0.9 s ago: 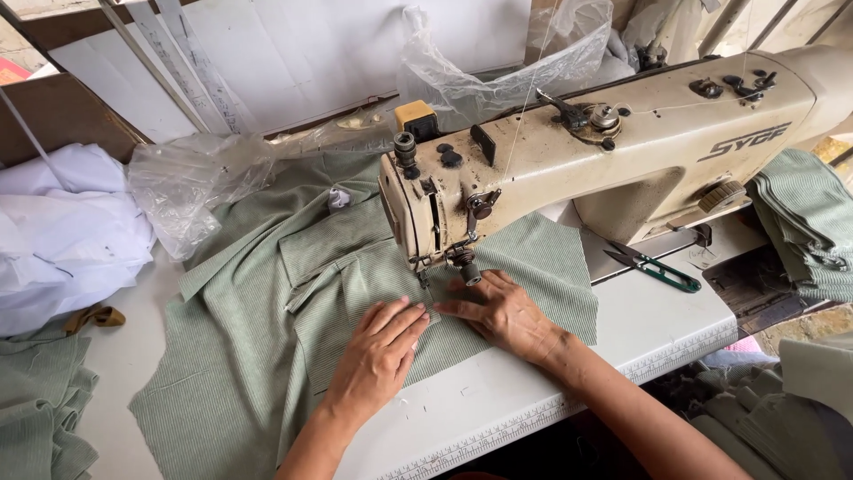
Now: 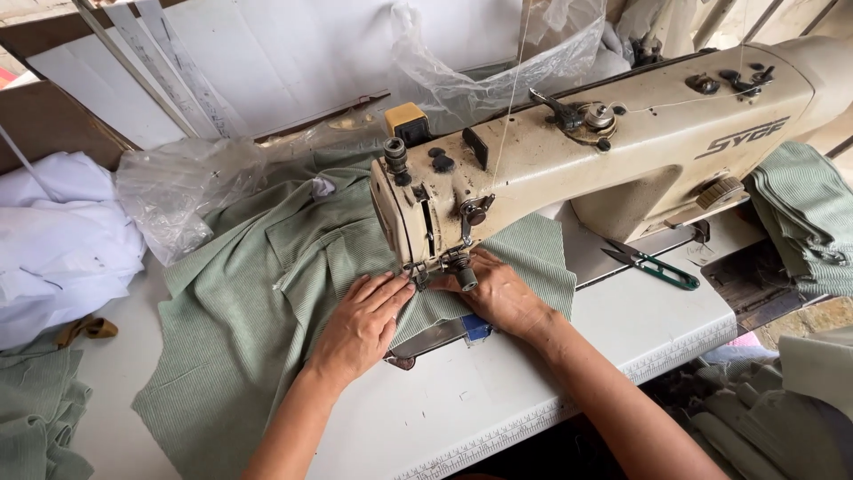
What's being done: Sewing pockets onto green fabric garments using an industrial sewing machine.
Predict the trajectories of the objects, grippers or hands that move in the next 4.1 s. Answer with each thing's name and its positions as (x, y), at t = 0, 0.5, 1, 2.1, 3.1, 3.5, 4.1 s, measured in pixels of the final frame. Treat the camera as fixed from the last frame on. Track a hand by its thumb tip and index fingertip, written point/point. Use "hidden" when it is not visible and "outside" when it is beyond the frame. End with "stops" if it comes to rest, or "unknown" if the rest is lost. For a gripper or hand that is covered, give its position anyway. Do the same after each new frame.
green ribbed garment with pocket: (313, 273) (319, 323) (325, 347) (321, 373) (325, 373) (309, 379) (309, 380)
left hand: (389, 313)/(414, 289) (479, 374)/(442, 326) (351, 373)/(333, 328) (447, 360)/(429, 338) (362, 412)/(340, 369) (370, 426)/(366, 374) (345, 440)/(360, 439)
right hand: (447, 280)/(436, 276) (439, 206)/(419, 204) (490, 360)/(469, 319) (469, 353)/(462, 342) (447, 335)/(464, 333) (436, 363)/(418, 360) (452, 392)/(438, 360)

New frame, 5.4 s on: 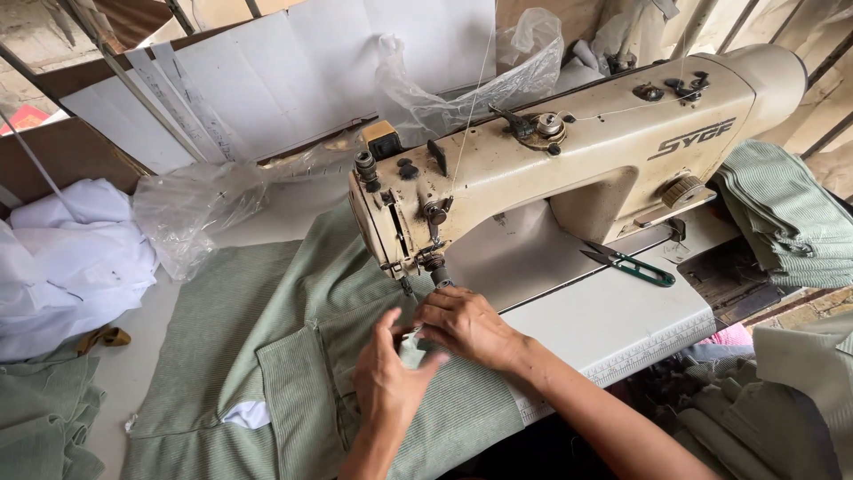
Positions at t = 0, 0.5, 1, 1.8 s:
left hand: (445, 356)/(399, 320) (396, 327)/(396, 319) (399, 319)/(390, 299) (399, 322)/(385, 294)
right hand: (413, 336)/(414, 323) (409, 327)/(401, 303) (410, 318)/(398, 291) (411, 312)/(402, 298)

